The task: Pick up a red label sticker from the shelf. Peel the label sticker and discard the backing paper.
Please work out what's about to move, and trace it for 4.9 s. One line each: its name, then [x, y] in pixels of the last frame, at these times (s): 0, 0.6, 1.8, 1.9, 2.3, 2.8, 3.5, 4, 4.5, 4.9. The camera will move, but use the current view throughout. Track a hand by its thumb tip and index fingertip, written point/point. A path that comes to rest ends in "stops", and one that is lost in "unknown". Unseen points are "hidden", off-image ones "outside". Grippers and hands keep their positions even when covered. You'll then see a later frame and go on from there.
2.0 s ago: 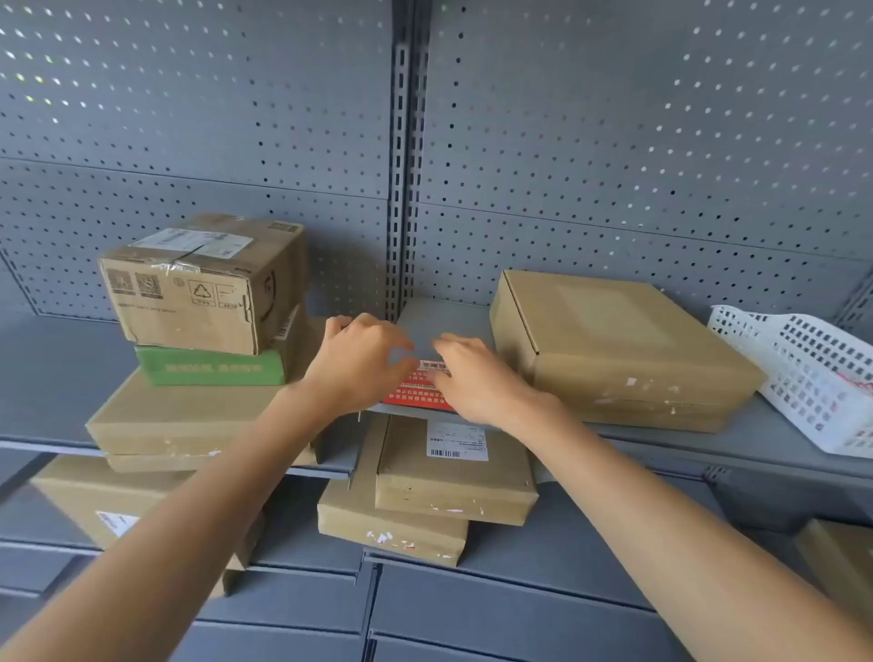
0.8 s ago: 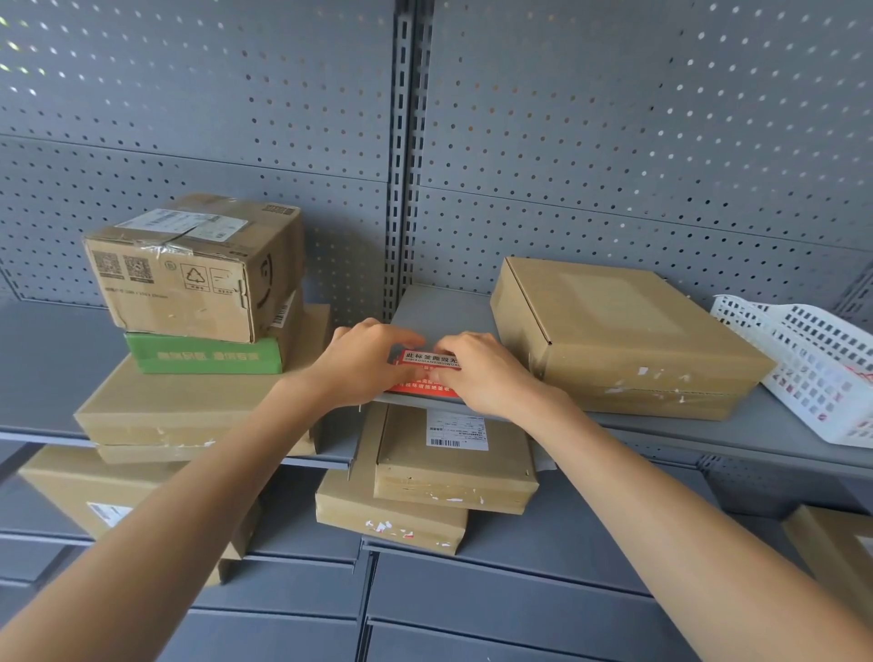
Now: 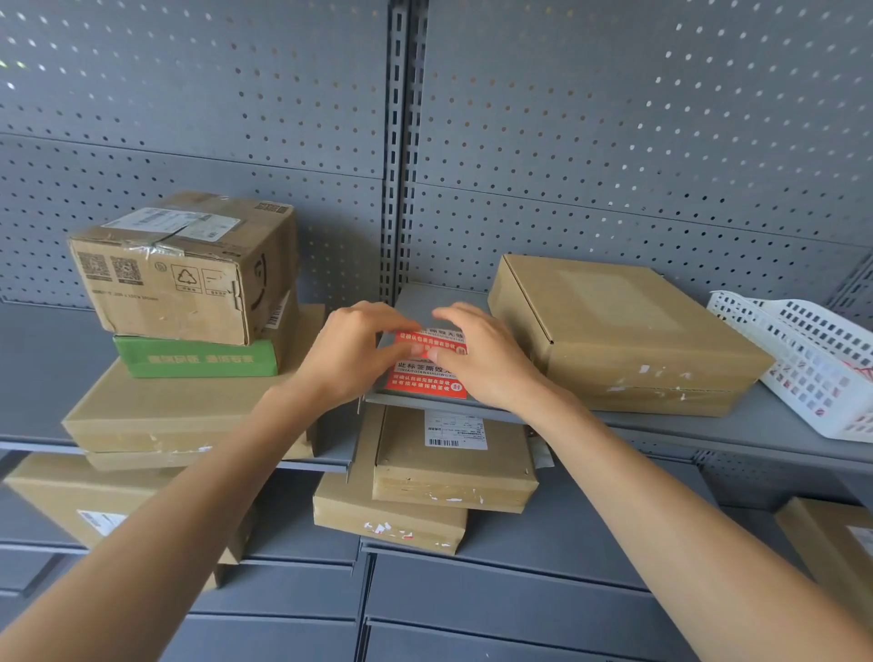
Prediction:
red and white label sticker: [431, 340] [459, 235] [709, 212] [711, 213] [718, 205] [766, 217] [733, 277] [740, 267] [731, 222] [702, 206]
left hand: [420, 346]/[416, 325] [437, 254]/[427, 209] [666, 214]/[671, 241] [667, 214]/[672, 241] [672, 207]/[641, 191] [737, 247]/[739, 240] [740, 248]/[745, 253] [740, 246]/[739, 255] [702, 225]/[708, 248] [650, 206]/[659, 230]
right hand: [428, 345]/[435, 305] [504, 259]/[498, 242] [743, 262]/[729, 262] [744, 261]/[733, 263] [760, 248]/[747, 252] [754, 247]/[741, 252] [745, 251]/[729, 261] [741, 257]/[734, 266] [742, 257]/[742, 263] [762, 259]/[757, 262]

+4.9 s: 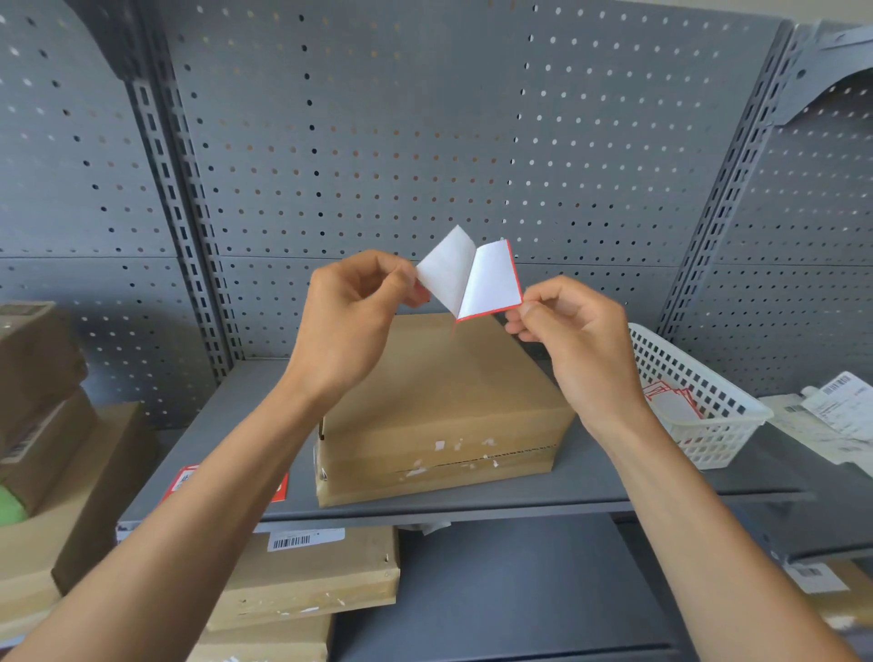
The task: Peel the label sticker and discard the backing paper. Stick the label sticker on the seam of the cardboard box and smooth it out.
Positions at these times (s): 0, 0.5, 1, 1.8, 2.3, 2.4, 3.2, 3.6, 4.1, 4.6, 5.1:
red and white label sticker: [446, 269] [405, 254] [388, 267] [398, 293] [426, 297] [435, 300] [530, 329] [538, 334] [552, 374] [512, 385] [496, 409]
white backing paper with red edge: [491, 281] [501, 277] [550, 264] [652, 271] [665, 337] [660, 346] [685, 397] stops
left hand: [401, 273]/[416, 296] [340, 253]/[364, 267] [318, 263]/[342, 272] [359, 274]/[369, 292] [383, 279]/[395, 296] [391, 281]/[403, 300] [489, 301]/[495, 322] [501, 314]/[501, 325] [530, 343]/[504, 375] [485, 392]/[464, 377] [439, 398]/[437, 408]
right hand: [525, 313]/[519, 318] [554, 309]/[545, 308] [598, 301]/[590, 297] [693, 300]/[676, 295] [690, 335]/[685, 348] [688, 346]/[691, 361] [740, 403]/[735, 403] [678, 360]/[673, 369] [566, 336]/[556, 373] [572, 386]/[563, 399] [555, 412]/[549, 427]

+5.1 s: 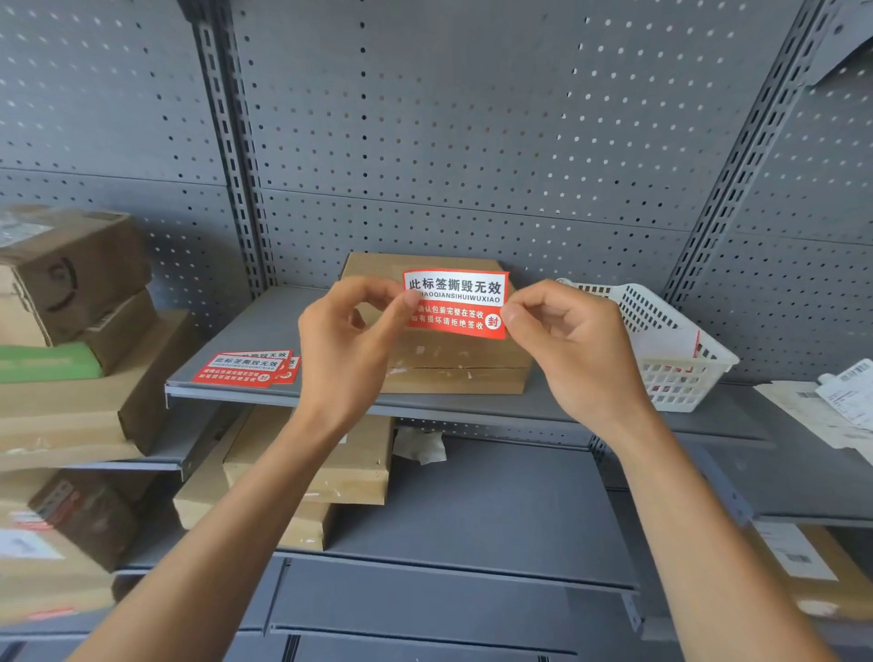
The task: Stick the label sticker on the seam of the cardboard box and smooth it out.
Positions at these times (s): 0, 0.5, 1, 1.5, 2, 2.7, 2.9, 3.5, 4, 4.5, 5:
red and white label sticker: [456, 303] [442, 398] [432, 380] [429, 371] [432, 367] [423, 366] [424, 365] [428, 277] [432, 283] [432, 285] [431, 273]
plain brown cardboard box: [436, 341] [436, 341] [436, 341] [436, 341] [436, 341] [436, 341] [422, 319] [432, 276] [436, 282] [435, 283] [435, 273]
left hand: [412, 292]/[411, 301] [402, 398]/[405, 403] [389, 371]/[390, 374] [388, 354]/[388, 360] [394, 350]/[392, 359] [358, 336]/[327, 314] [395, 342]/[360, 308] [409, 236]/[365, 224] [400, 238]/[375, 217] [394, 245]/[364, 199] [409, 263]/[366, 195]
right hand: [507, 313]/[498, 321] [484, 413]/[480, 418] [474, 389]/[473, 398] [467, 377]/[467, 390] [468, 369]/[469, 386] [485, 350]/[519, 320] [452, 340]/[498, 305] [444, 238]/[493, 231] [463, 249]/[486, 239] [490, 249]/[495, 225] [457, 254]/[497, 213]

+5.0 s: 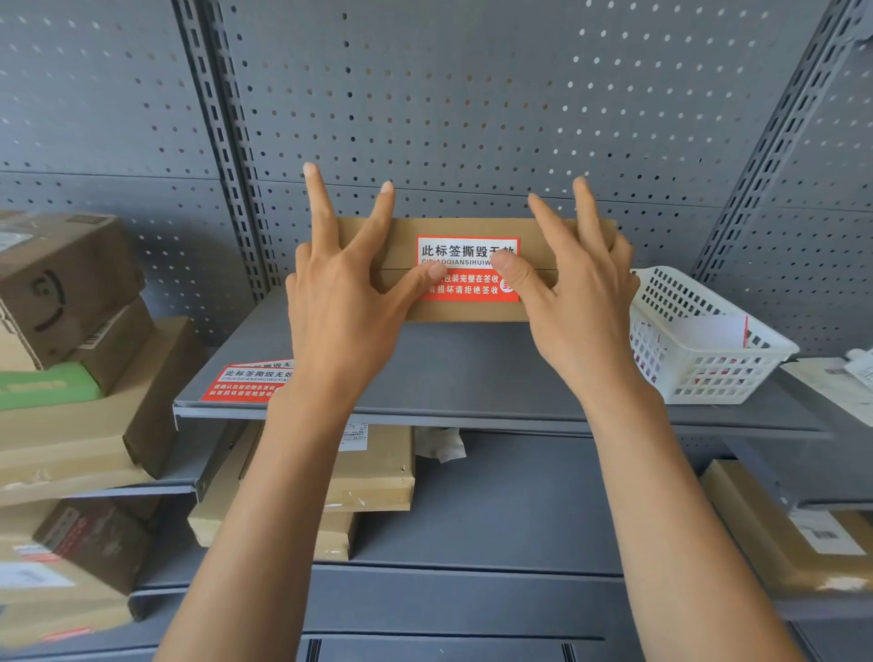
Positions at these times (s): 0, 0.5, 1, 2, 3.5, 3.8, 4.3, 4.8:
red and white label sticker: [468, 270] [465, 265] [463, 271] [457, 267] [454, 277] [447, 288] [448, 291] [452, 282]
plain brown cardboard box: [468, 269] [466, 265] [463, 270] [457, 267] [454, 276] [447, 286] [448, 288] [453, 280]
left hand: [446, 261]/[390, 185] [457, 277]/[390, 191] [431, 299]/[387, 202] [410, 282]/[385, 197] [398, 249]/[385, 208] [413, 240]/[391, 227] [377, 237]/[388, 229] [424, 260]/[390, 219]
right hand: [496, 248]/[535, 198] [464, 270]/[540, 192] [489, 287]/[542, 194] [513, 287]/[528, 199] [520, 256]/[518, 213] [479, 250]/[501, 231] [494, 246]/[502, 237] [481, 256]/[514, 216]

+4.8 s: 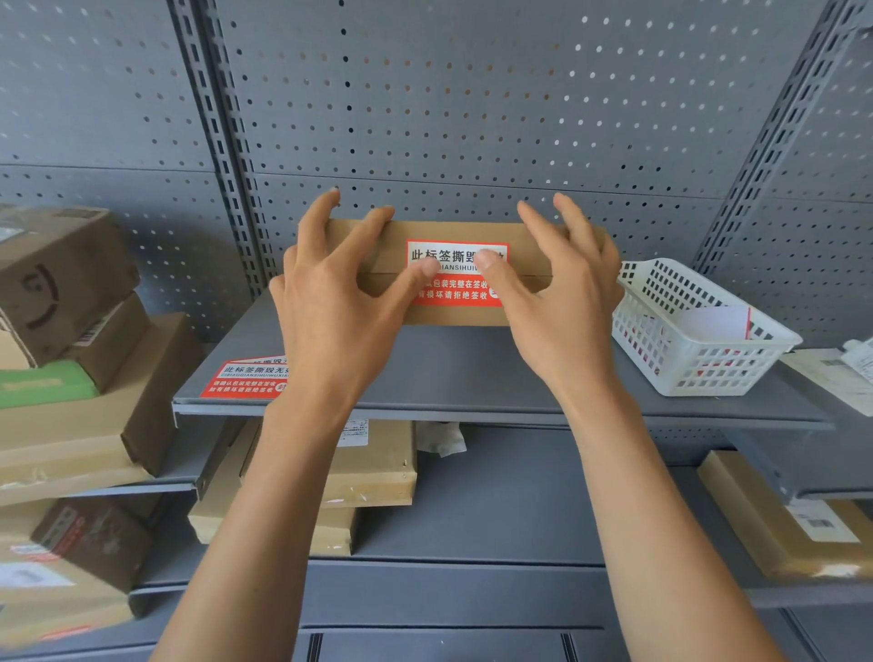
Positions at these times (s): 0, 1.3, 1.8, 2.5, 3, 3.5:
red and white label sticker: [457, 274] [447, 270] [448, 276] [452, 291] [448, 319] [437, 356]
plain brown cardboard box: [457, 273] [447, 269] [448, 274] [452, 287] [445, 300] [436, 313]
left hand: [429, 253]/[392, 210] [415, 288]/[374, 202] [395, 235]/[375, 207] [418, 317]/[390, 223] [401, 347]/[391, 255] [392, 368]/[384, 300]
right hand: [486, 248]/[519, 207] [481, 285]/[508, 203] [496, 245]/[513, 204] [491, 305]/[510, 224] [490, 342]/[503, 260] [490, 378]/[489, 305]

